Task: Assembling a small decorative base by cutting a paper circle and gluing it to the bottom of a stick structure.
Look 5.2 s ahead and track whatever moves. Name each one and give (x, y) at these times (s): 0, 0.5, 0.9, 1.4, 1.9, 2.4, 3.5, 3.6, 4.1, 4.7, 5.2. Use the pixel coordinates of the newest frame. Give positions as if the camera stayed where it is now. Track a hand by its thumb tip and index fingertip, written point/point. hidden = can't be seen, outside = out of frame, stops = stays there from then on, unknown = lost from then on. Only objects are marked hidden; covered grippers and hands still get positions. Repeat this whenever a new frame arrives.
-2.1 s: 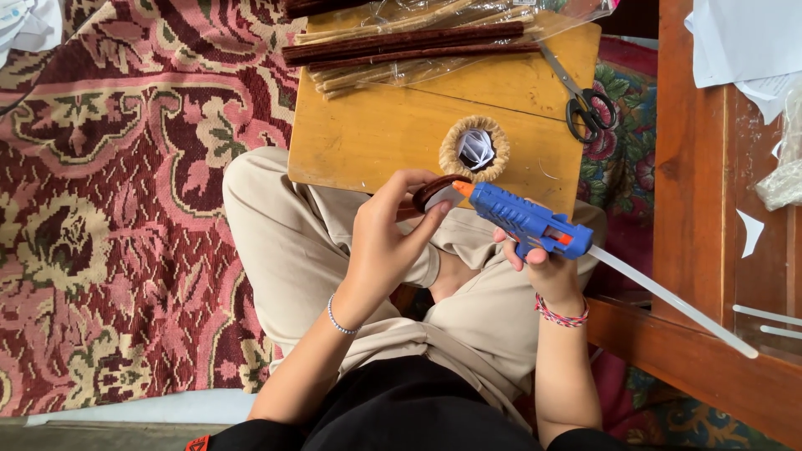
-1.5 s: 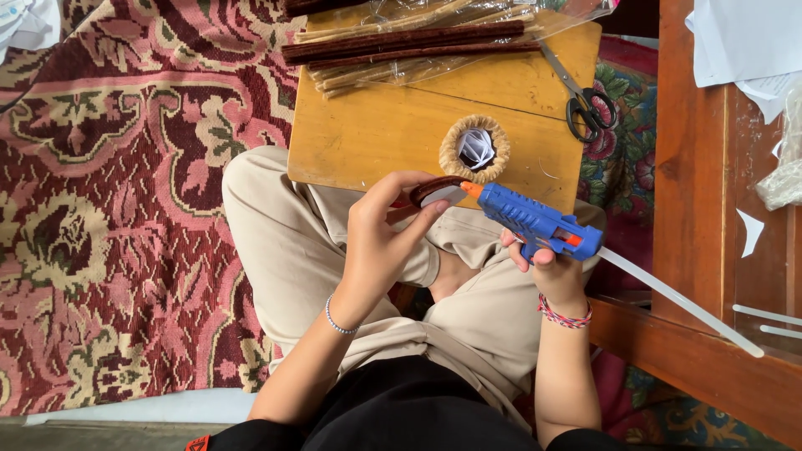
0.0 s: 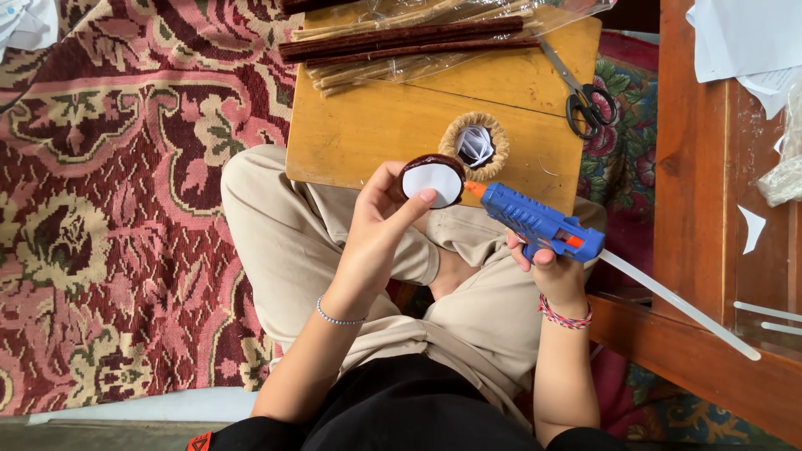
blue hot glue gun: (538, 223) (529, 226) (532, 220) (532, 224) (517, 231) (521, 230) (496, 241) (492, 243) (494, 243) (511, 234) (526, 228)
left hand: (440, 191)/(431, 178) (434, 186)/(427, 175) (433, 188)/(428, 176) (432, 187)/(422, 169) (427, 185)/(410, 165) (437, 193)/(415, 148) (428, 180)/(389, 154) (429, 179)/(388, 153) (429, 180)/(387, 155) (429, 185)/(389, 159) (430, 193)/(394, 159)
right hand: (543, 255)/(509, 243) (529, 255)/(507, 246) (535, 251)/(513, 242) (529, 253)/(516, 238) (514, 262)/(503, 249) (517, 258)/(507, 249) (487, 269)/(490, 264) (480, 271)/(487, 261) (481, 269)/(491, 254) (501, 262)/(506, 257) (517, 258)/(513, 256)

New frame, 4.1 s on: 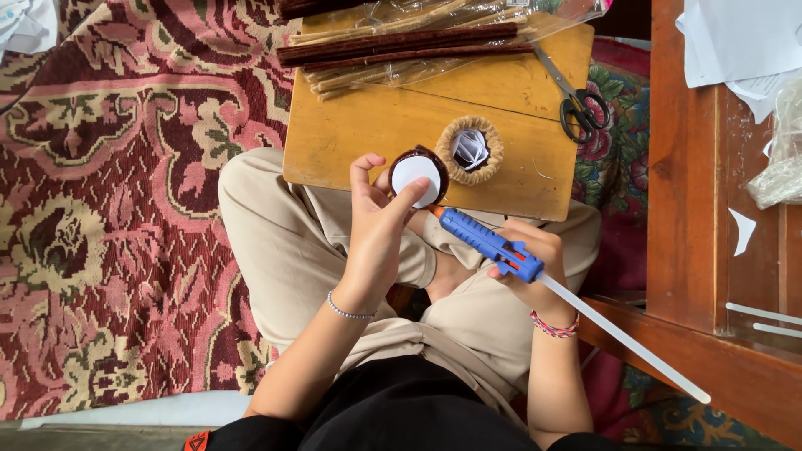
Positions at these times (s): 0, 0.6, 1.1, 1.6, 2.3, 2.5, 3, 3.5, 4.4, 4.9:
blue hot glue gun: (491, 244) (508, 235) (523, 230) (535, 234) (547, 167) (532, 154) (527, 135) stops
dark brown coiled disc with paper backing: (419, 179) (419, 186) (423, 189) (430, 195) (425, 201) (432, 201) (465, 211) (480, 236) (501, 223) (496, 157)
left hand: (428, 182)/(386, 157) (428, 187)/(388, 161) (429, 195)/(393, 161) (430, 200)/(403, 162) (432, 214)/(404, 159) (438, 216)/(409, 161) (449, 218)/(460, 212) (485, 243)/(509, 267) (479, 271)/(491, 290) (475, 190)/(435, 101)
right hand: (479, 270)/(488, 256) (498, 263)/(503, 258) (514, 259)/(510, 257) (535, 266)/(508, 236) (536, 195)/(566, 165) (538, 179)/(551, 140) (533, 166)/(552, 114) (498, 238)/(500, 152) (507, 216)/(527, 136) (510, 153)/(511, 75)

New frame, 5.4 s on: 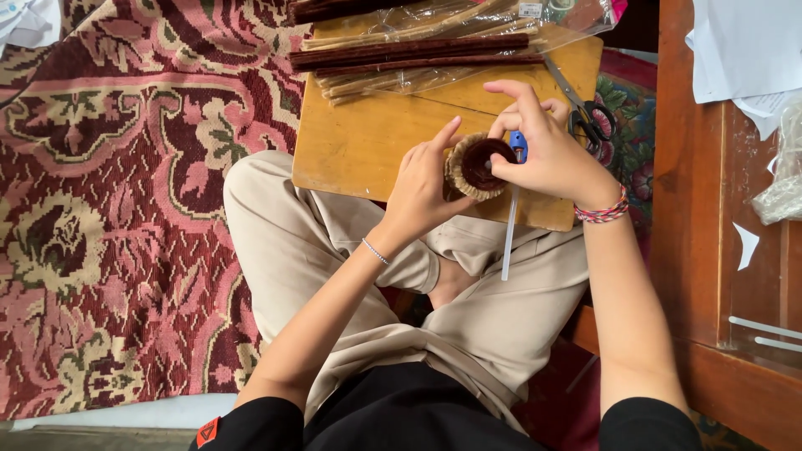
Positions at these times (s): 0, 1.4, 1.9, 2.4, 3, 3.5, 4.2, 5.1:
right hand: (500, 158)/(487, 88) (562, 114)/(556, 106) (470, 196)/(480, 147) (481, 204)/(496, 143) (469, 218)/(494, 155) (449, 237)/(474, 155) (442, 240)/(466, 156) (465, 244)/(492, 163)

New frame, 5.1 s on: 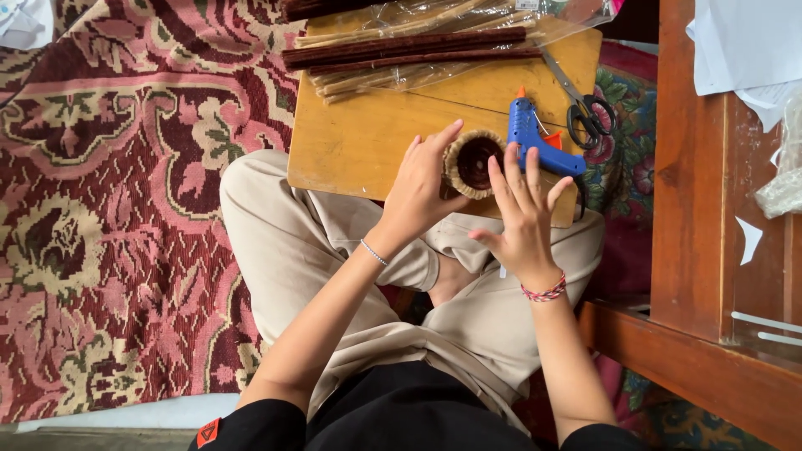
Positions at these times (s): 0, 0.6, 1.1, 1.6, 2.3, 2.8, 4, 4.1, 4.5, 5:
tan pipe-cleaner basket: (475, 164) (472, 170) (469, 165) (470, 162) (468, 162) (466, 160) (470, 162) (468, 161) (471, 163) (469, 191)
left hand: (468, 198)/(457, 119) (462, 198)/(456, 120) (464, 196)/(461, 130) (462, 194)/(457, 134) (463, 190)/(457, 138) (462, 192)/(456, 135) (460, 195)/(457, 138) (462, 194)/(458, 139) (462, 192)/(459, 136) (471, 189)/(466, 158)
right hand: (462, 241)/(488, 158) (469, 240)/(498, 152) (418, 238)/(455, 150) (522, 204)/(510, 112) (496, 155)/(516, 107) (413, 211)/(444, 136) (472, 176)/(467, 168) (458, 174)/(458, 165) (462, 207)/(464, 223) (444, 225)/(505, 154)

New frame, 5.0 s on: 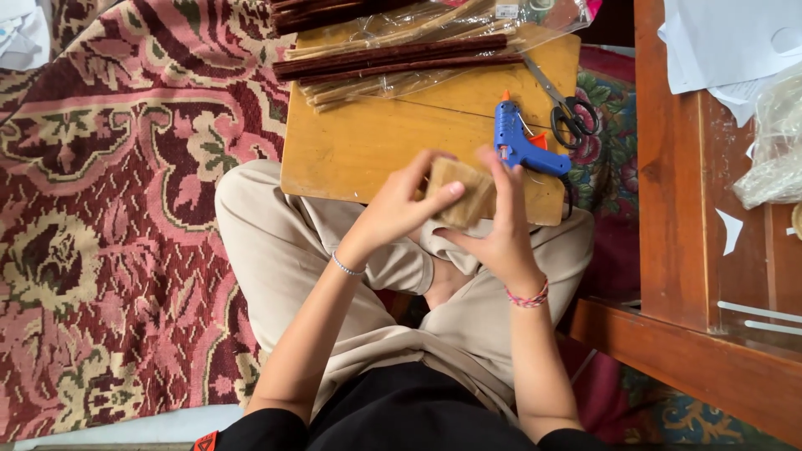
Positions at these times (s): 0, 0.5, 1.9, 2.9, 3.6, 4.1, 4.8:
dark brown coiled disc with paper backing: hidden hidden (456, 212) (447, 204) (491, 181) (486, 189) (456, 139)
tan pipe-cleaner basket: (459, 192) (465, 204) (455, 209) (449, 202) (489, 184) (486, 189) (452, 166)
left hand: (460, 190)/(455, 159) (466, 247)/(461, 169) (439, 188)/(462, 163) (390, 171)/(449, 162) (480, 223)/(473, 156) (473, 221)/(473, 173) (451, 165)/(427, 136)
right hand: (436, 226)/(492, 154) (442, 240)/(482, 175) (492, 199)/(463, 166) (422, 258)/(465, 161) (503, 227)/(512, 153) (529, 217)/(513, 162) (450, 207)/(475, 185)

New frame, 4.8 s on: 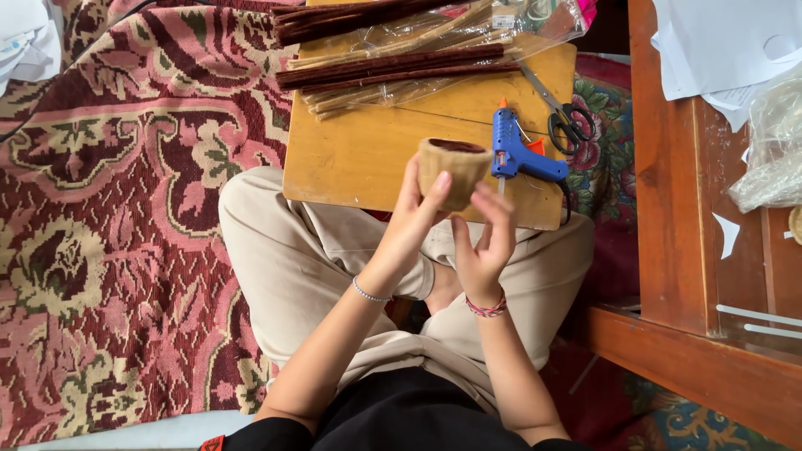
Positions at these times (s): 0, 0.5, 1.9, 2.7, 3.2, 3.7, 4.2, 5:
dark brown coiled disc with paper backing: (456, 147) hidden (459, 164) (454, 187) (477, 187) outside outside outside
tan pipe-cleaner basket: (452, 173) (462, 180) (461, 180) (453, 185) (476, 188) outside outside outside
left hand: (451, 172)/(428, 144) (430, 159)/(446, 156) (461, 210)/(455, 167) (440, 166)/(453, 145) (449, 170)/(473, 149) (789, 310)/outside outside (414, 137)/(416, 105)
right hand: (451, 213)/(475, 191) (438, 206)/(498, 160) (494, 210)/(486, 174) (450, 188)/(464, 147) (447, 216)/(491, 164) (756, 284)/outside outside (391, 294)/(383, 277)

